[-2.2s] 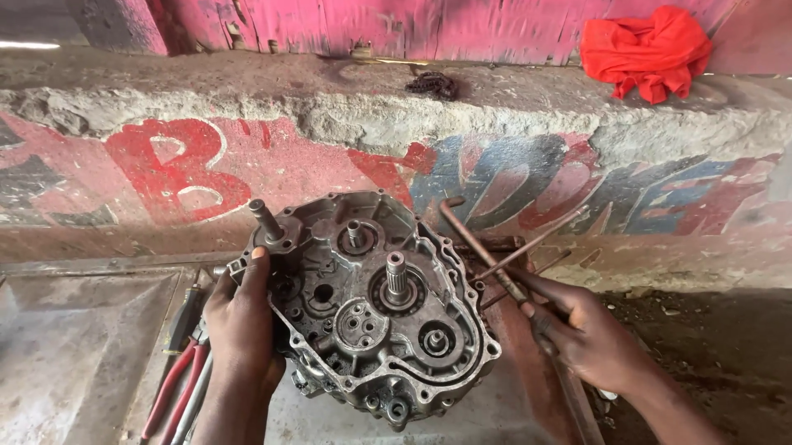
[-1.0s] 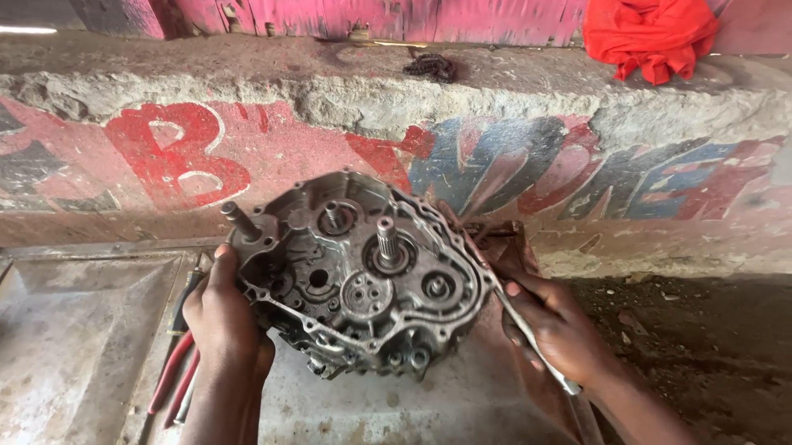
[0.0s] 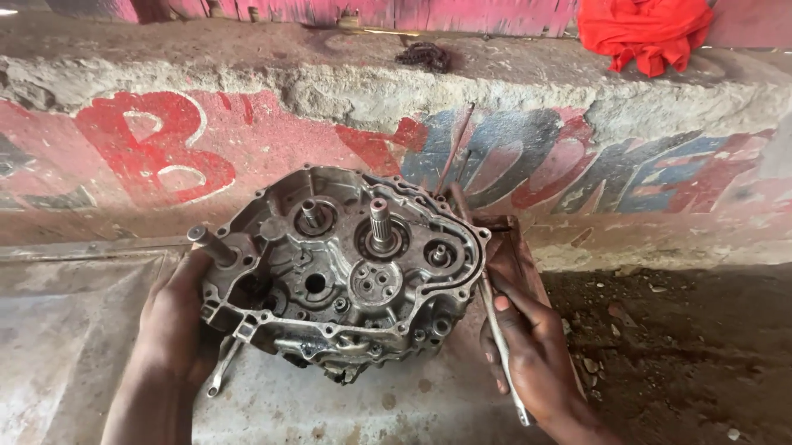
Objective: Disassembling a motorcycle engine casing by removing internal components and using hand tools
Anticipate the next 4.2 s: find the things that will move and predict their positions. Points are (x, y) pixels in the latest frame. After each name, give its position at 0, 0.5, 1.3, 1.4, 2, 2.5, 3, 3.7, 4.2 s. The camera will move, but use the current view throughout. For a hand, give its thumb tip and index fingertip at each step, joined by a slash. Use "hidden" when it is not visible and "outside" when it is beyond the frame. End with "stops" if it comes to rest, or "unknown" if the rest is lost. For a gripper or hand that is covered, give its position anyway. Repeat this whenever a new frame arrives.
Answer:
L-shaped steel socket wrench: (490, 303) (488, 321) (487, 328) (490, 315) (478, 338) (487, 325) (478, 332) (575, 195) (484, 167)
left hand: (219, 249)/(219, 261) (203, 254)/(210, 265) (196, 252)/(224, 253) (204, 250)/(224, 252) (198, 251)/(231, 245) (216, 253)/(244, 248) (210, 254)/(236, 251) (201, 244)/(227, 247) (189, 278)/(221, 286)
right hand: (498, 304)/(483, 264) (490, 315)/(480, 277) (485, 310)/(467, 272) (494, 310)/(483, 272) (474, 316)/(460, 274) (490, 314)/(485, 272) (479, 306)/(465, 267) (526, 236)/(530, 203) (470, 208)/(458, 187)

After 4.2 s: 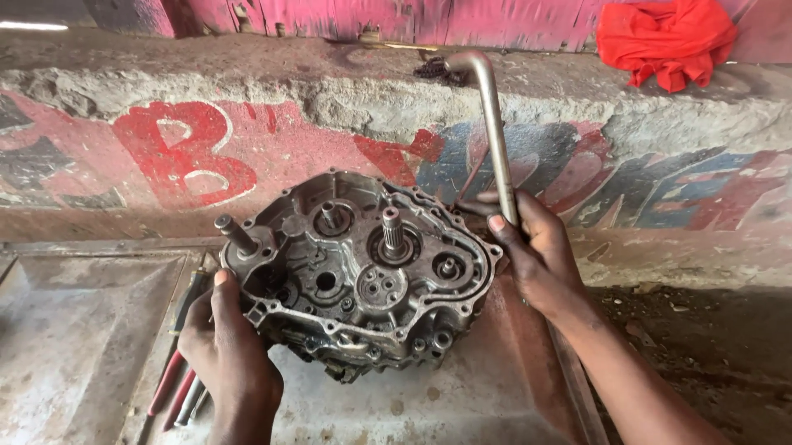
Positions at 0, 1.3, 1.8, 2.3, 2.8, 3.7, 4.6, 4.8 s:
grey metal engine crankcase: (359, 272) (357, 296) (349, 298) (348, 304) (341, 305) (343, 299) (340, 304) (345, 307)
L-shaped steel socket wrench: (504, 179) (443, 248) (524, 232) (489, 298) (476, 306) (482, 304) (476, 309) (476, 308)
left hand: (218, 276)/(246, 285) (267, 253)/(289, 243) (253, 242)/(280, 249) (278, 266)/(297, 266) (268, 268)/(288, 258) (276, 267)/(285, 235) (269, 260)/(278, 265) (273, 260)/(287, 272)
right hand: (488, 219)/(477, 198) (466, 302)/(478, 306) (533, 314)/(529, 311) (498, 281)/(478, 287) (476, 296)/(452, 280) (475, 293)/(455, 277) (463, 299)/(446, 293) (464, 299)/(452, 295)

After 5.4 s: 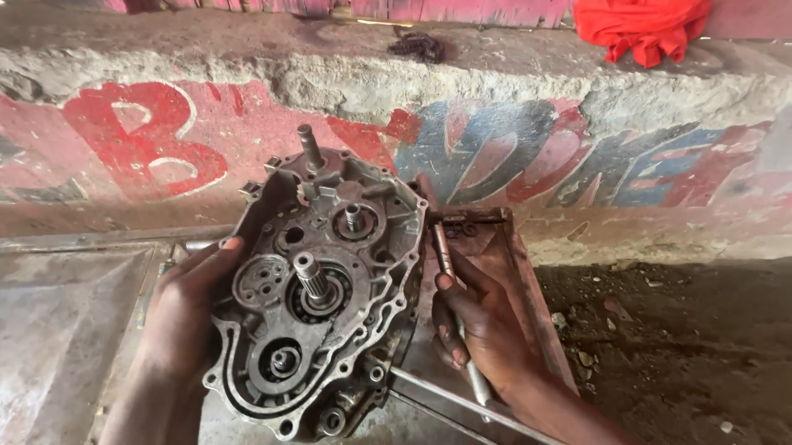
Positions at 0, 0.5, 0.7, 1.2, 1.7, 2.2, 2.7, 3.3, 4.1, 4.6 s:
grey metal engine crankcase: (319, 290) (318, 288) (314, 289) (314, 290) (309, 293) (315, 291) (310, 291) (296, 276) (295, 279) (294, 269)
L-shaped steel socket wrench: (452, 290) (448, 282) (450, 278) (445, 283) (444, 278) (448, 285) (459, 266) (472, 244) (457, 236) (464, 245)
left hand: (235, 244)/(245, 264) (237, 243)/(242, 263) (232, 243)/(241, 258) (227, 242)/(251, 247) (220, 242)/(247, 255) (222, 245)/(259, 252) (225, 251)/(247, 263) (238, 201)/(265, 224) (188, 308)/(182, 292) (195, 323)/(165, 279)
right hand: (437, 286)/(425, 244) (433, 278)/(427, 239) (431, 283)/(424, 235) (429, 279)/(423, 241) (427, 280)/(426, 235) (431, 278)/(431, 239) (443, 280)/(441, 224) (467, 234)/(446, 211) (458, 221)/(434, 219) (463, 229)/(440, 210)

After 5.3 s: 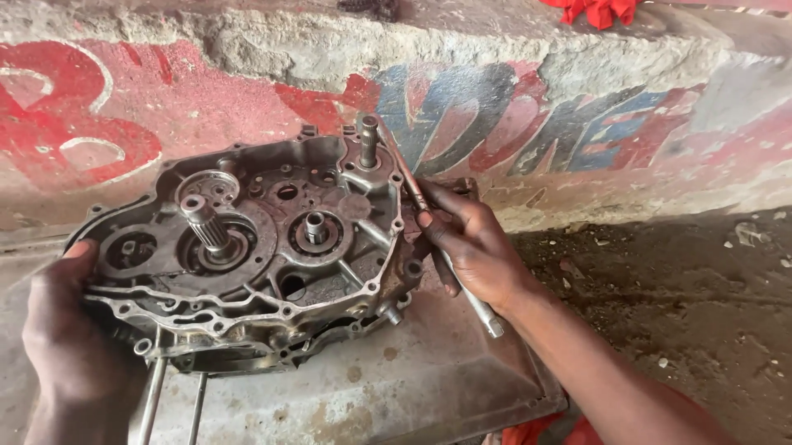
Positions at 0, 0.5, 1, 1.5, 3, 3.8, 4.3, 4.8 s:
L-shaped steel socket wrench: (433, 227) (448, 248) (434, 272) (437, 283) (428, 269) (425, 259) (429, 266) (425, 267)
left hand: (83, 253)/(106, 252) (61, 260)/(66, 257) (73, 253)/(85, 252) (67, 257)/(75, 255) (56, 259)/(82, 238) (66, 255)/(80, 245) (61, 262)/(83, 235) (66, 257)/(88, 230)
right hand: (423, 222)/(411, 183) (447, 236)/(426, 207) (429, 249)/(408, 228) (425, 254)/(400, 215) (417, 240)/(396, 206) (420, 233)/(400, 210) (421, 236)/(402, 210) (415, 244)/(401, 210)

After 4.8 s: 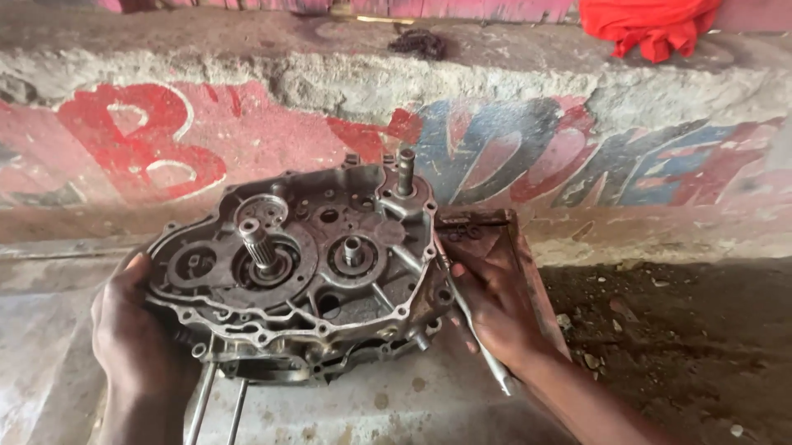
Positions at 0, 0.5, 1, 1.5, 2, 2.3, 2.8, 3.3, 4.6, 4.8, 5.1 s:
L-shaped steel socket wrench: (460, 297) (463, 301) (459, 305) (462, 289) (465, 293) (482, 292) (500, 285) (514, 268) (544, 285) (543, 277) (540, 288)
left hand: (146, 264)/(164, 242) (150, 256)/(140, 229) (143, 258)/(137, 234) (145, 256)/(147, 236) (140, 262)/(155, 232) (141, 258)/(152, 232) (140, 256)/(159, 264) (140, 258)/(159, 264) (141, 256)/(179, 240) (141, 256)/(177, 248) (143, 257)/(189, 235)
right hand: (452, 272)/(439, 238) (457, 271)/(440, 235) (451, 273)/(431, 236) (461, 262)/(444, 233) (457, 270)/(437, 236) (473, 295)/(462, 250) (486, 291)/(467, 261) (497, 281)/(480, 242) (577, 308)/(560, 283) (558, 297)/(545, 269) (567, 309)/(556, 284)

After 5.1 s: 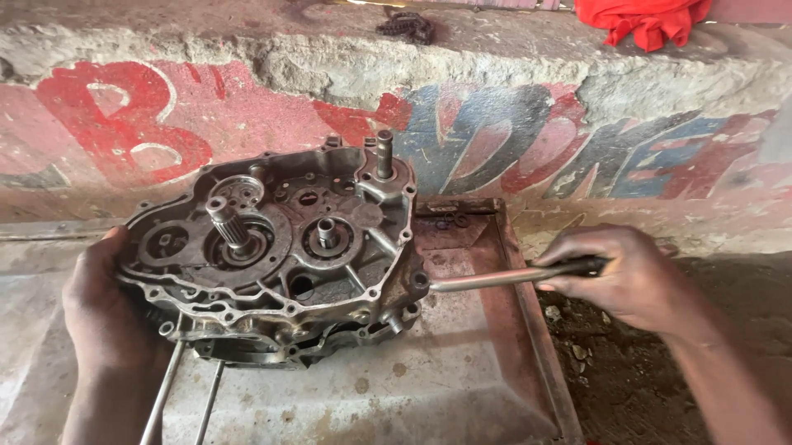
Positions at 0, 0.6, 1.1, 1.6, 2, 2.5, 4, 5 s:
grey metal engine crankcase: (272, 253) (270, 251) (275, 251) (265, 246) (274, 246) (268, 251) (282, 240) (288, 237)
L-shaped steel socket wrench: (526, 274) (517, 271) (520, 249) (545, 271) (532, 269) (543, 282) (477, 278) (455, 299)
left hand: (119, 234)/(167, 213) (117, 232)/(154, 220) (120, 234)/(147, 231) (143, 248)/(149, 222) (111, 315)/(146, 287) (280, 330)/(214, 333) (120, 257)/(179, 255) (245, 240)/(216, 219)
right hand: (551, 295)/(541, 270) (520, 284)/(513, 269) (497, 266)/(498, 244) (480, 267)/(503, 250) (488, 265)/(502, 272) (477, 272)/(492, 280) (466, 249)/(461, 216) (436, 260)/(413, 251)

